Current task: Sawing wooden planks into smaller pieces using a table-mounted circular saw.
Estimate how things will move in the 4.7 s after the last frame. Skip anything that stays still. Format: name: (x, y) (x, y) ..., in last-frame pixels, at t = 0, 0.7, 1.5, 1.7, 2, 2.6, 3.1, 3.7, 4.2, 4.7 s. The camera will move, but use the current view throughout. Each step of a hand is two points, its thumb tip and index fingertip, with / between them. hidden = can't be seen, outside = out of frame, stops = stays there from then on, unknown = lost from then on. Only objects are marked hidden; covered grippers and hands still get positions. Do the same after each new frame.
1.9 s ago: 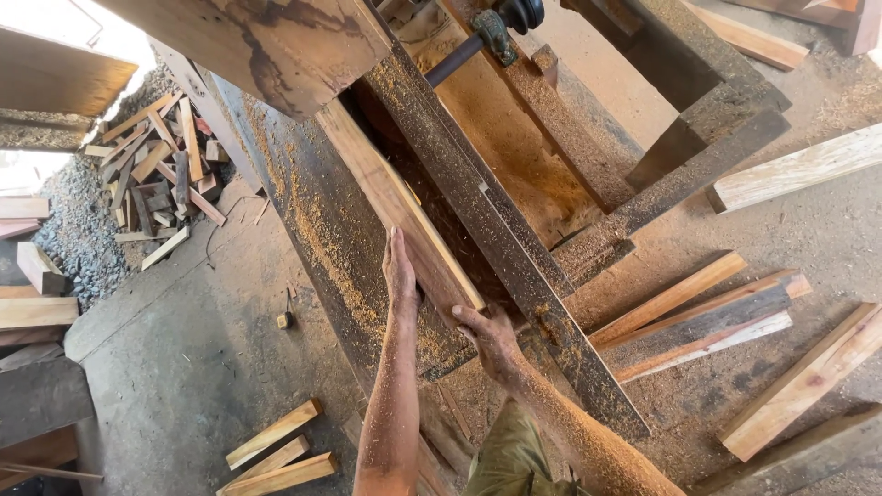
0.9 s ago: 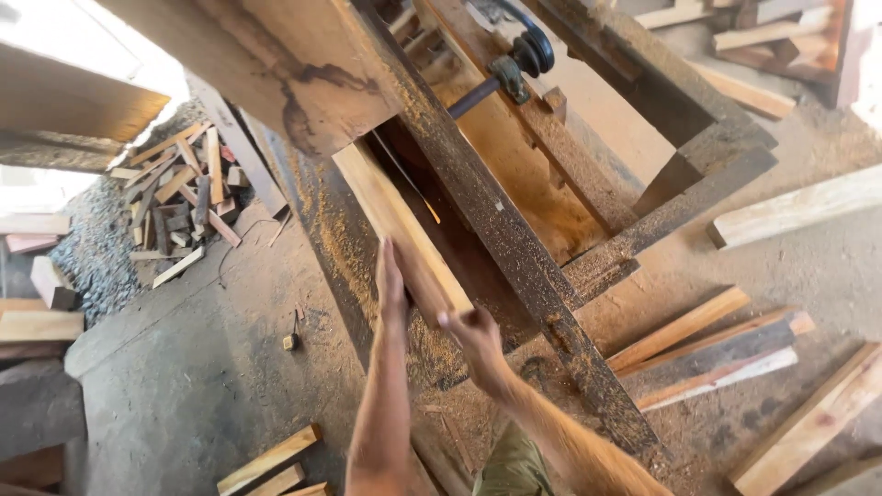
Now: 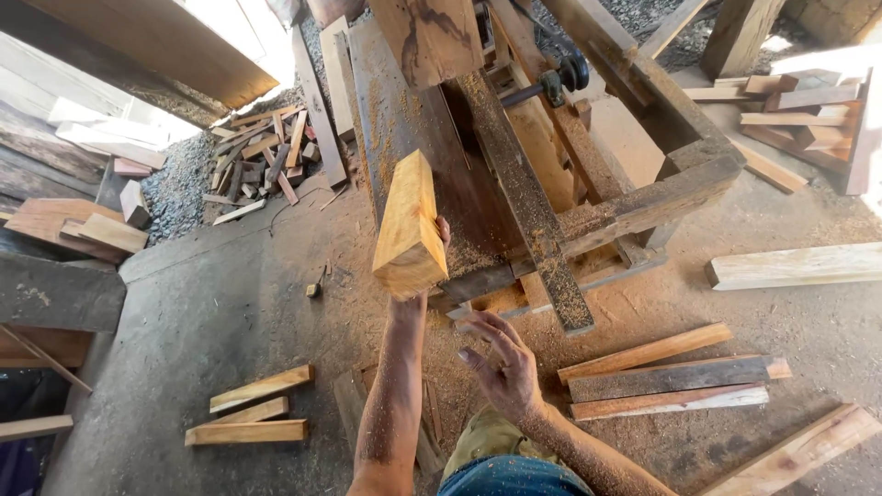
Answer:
long reddish-brown wooden plank: (409, 223) (511, 306) (449, 269) (430, 262) (410, 267) (525, 306) (526, 284) (513, 271) (510, 271) (510, 265)
left hand: (389, 236)/(429, 212) (512, 344)/(506, 337) (432, 282)/(474, 253) (410, 282)/(450, 246) (402, 271)/(434, 239) (529, 338)/(529, 338) (504, 248)/(488, 242) (499, 234)/(480, 230) (497, 232)/(479, 230) (497, 227)/(477, 225)
right hand: (464, 354)/(470, 321) (575, 423)/(559, 416) (494, 345)/(495, 320) (474, 325)/(469, 307) (462, 321)/(458, 298) (589, 443)/(573, 436) (587, 421)/(574, 415) (564, 412)/(558, 407) (559, 408)/(553, 403) (559, 401)/(552, 398)

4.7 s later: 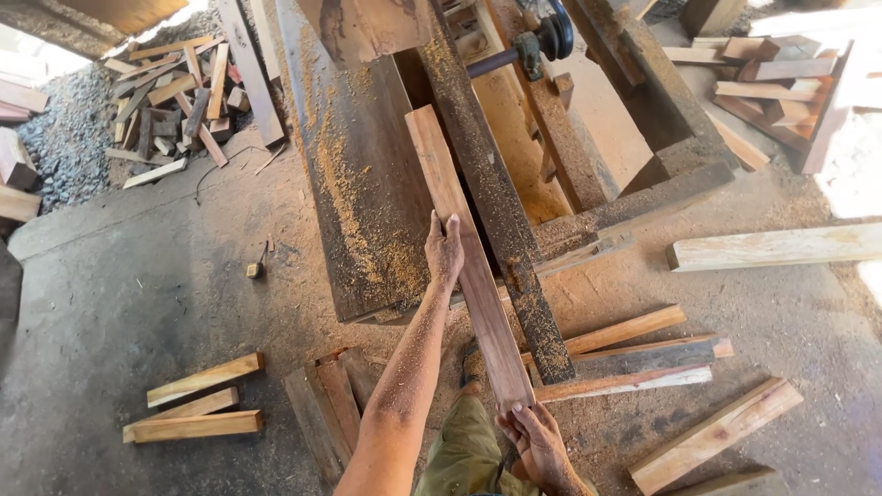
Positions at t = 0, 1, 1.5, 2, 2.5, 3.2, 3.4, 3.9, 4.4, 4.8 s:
long reddish-brown wooden plank: (470, 258) (466, 260) (465, 254) (465, 252) (476, 240) (463, 239) (464, 230) (456, 224) stops
left hand: (454, 216)/(432, 210) (448, 220)/(437, 214) (447, 214)/(441, 209) (447, 210)/(431, 202) (465, 197)/(459, 192) (460, 203)/(455, 194) (481, 213)/(453, 216) (472, 209)/(426, 205) stops
right hand: (523, 405)/(516, 397) (521, 413)/(517, 399) (520, 406)/(518, 393) (519, 400)/(516, 390) (517, 394)/(527, 382) (506, 367)/(505, 357) (501, 360)/(503, 353) (508, 358)/(501, 348) (505, 356)/(502, 345) (505, 352)/(502, 344)

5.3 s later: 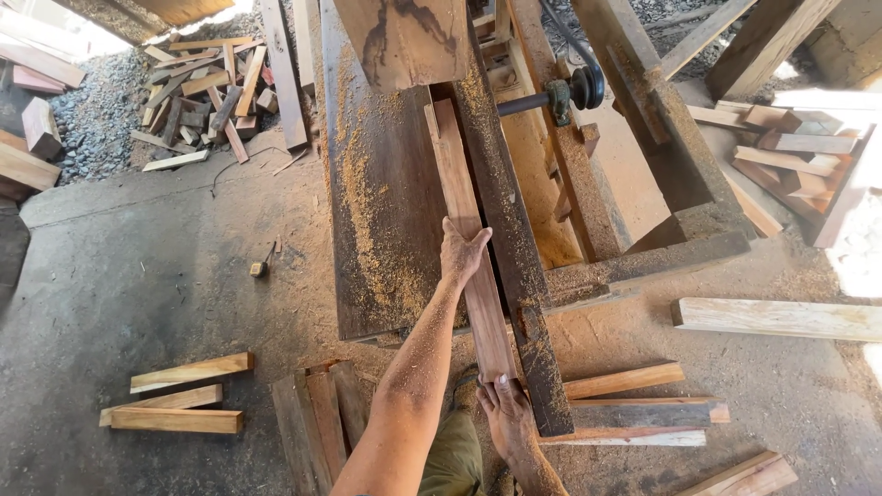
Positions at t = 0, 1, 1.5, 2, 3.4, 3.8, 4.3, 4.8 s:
long reddish-brown wooden plank: (469, 241) (465, 228) (463, 216) (459, 214) (465, 199) (467, 196) (464, 192) (463, 184)
left hand: (490, 229)/(444, 218) (487, 220)/(440, 210) (487, 213)/(440, 202) (491, 254)/(439, 237) (498, 239)/(450, 221) (497, 237)/(448, 219) (495, 232)/(445, 214) (496, 225)/(447, 206)
right hand: (504, 382)/(499, 368) (501, 371)/(493, 360) (503, 360)/(492, 359) (501, 348)/(489, 346) (501, 341)/(494, 331) (498, 338)/(493, 328) (493, 339)/(494, 335) (487, 338)/(489, 332)

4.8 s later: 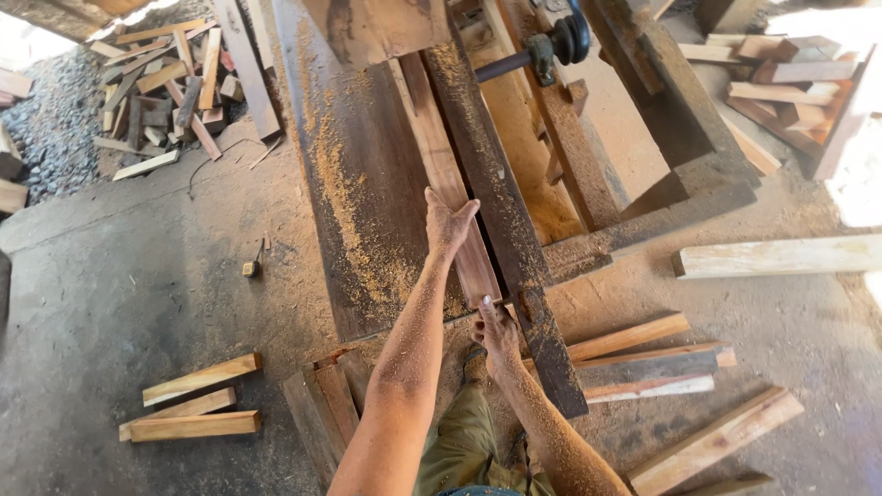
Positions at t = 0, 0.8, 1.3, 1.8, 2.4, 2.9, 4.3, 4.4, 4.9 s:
long reddish-brown wooden plank: (438, 161) (437, 154) (434, 153) (432, 151) (432, 145) (435, 142) (427, 141) (426, 142) (429, 132)
left hand: (477, 202)/(424, 188) (460, 243)/(444, 228) (456, 239)/(440, 225) (453, 236)/(438, 221) (451, 232)/(438, 216) (452, 226)/(438, 210) (437, 212)/(428, 199) stops
right hand: (483, 316)/(484, 310) (488, 286)/(479, 260) (497, 275)/(474, 256) (494, 268)/(472, 252) (494, 266)/(470, 247) (490, 267)/(471, 241) (489, 245)/(459, 227) stops

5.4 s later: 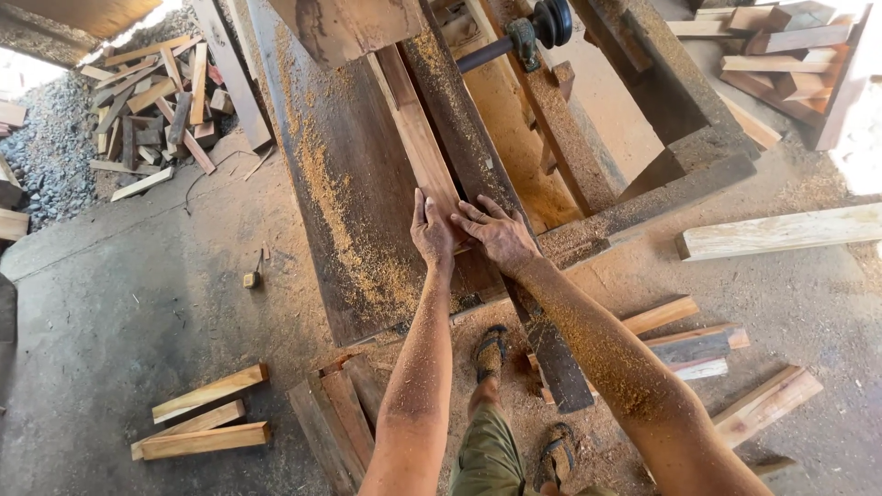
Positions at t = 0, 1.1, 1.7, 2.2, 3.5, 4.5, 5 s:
left hand: (427, 200)/(417, 188) (424, 194)/(414, 181) (424, 188)/(414, 175) (423, 185)/(413, 172) (420, 173)/(409, 161) (430, 214)/(431, 200) (429, 207)/(425, 195)
right hand: (483, 236)/(451, 217) (478, 227)/(448, 208) (476, 228)/(448, 207) (472, 222)/(447, 201) (472, 209)/(442, 188) (457, 201)/(439, 176) (455, 198)/(434, 172)

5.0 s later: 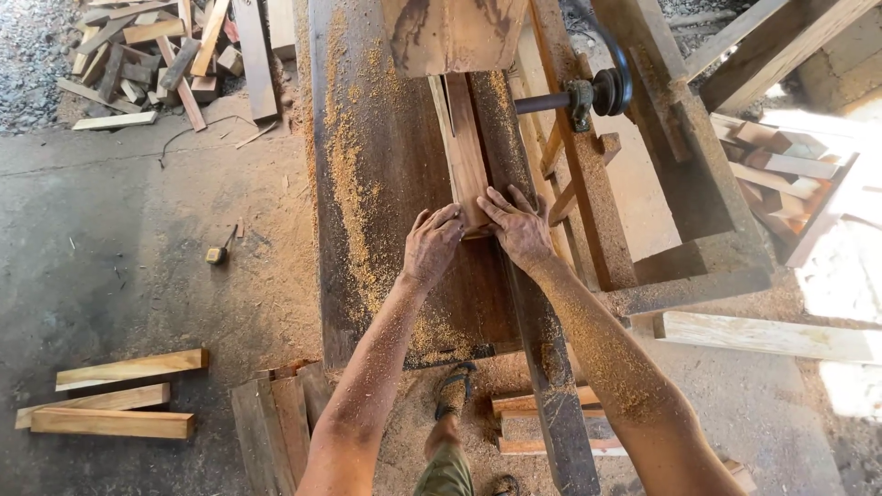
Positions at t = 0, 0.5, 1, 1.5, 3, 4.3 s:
left hand: (462, 230)/(461, 218) (461, 227)/(462, 214) (461, 222)/(460, 214) (458, 216)/(459, 208) (459, 207)/(461, 194) (459, 201)/(459, 192)
right hand: (489, 228)/(477, 198) (488, 226)/(479, 194) (494, 217)/(481, 191) (489, 214)/(480, 186) (489, 202)/(480, 176) (490, 196)/(481, 168)

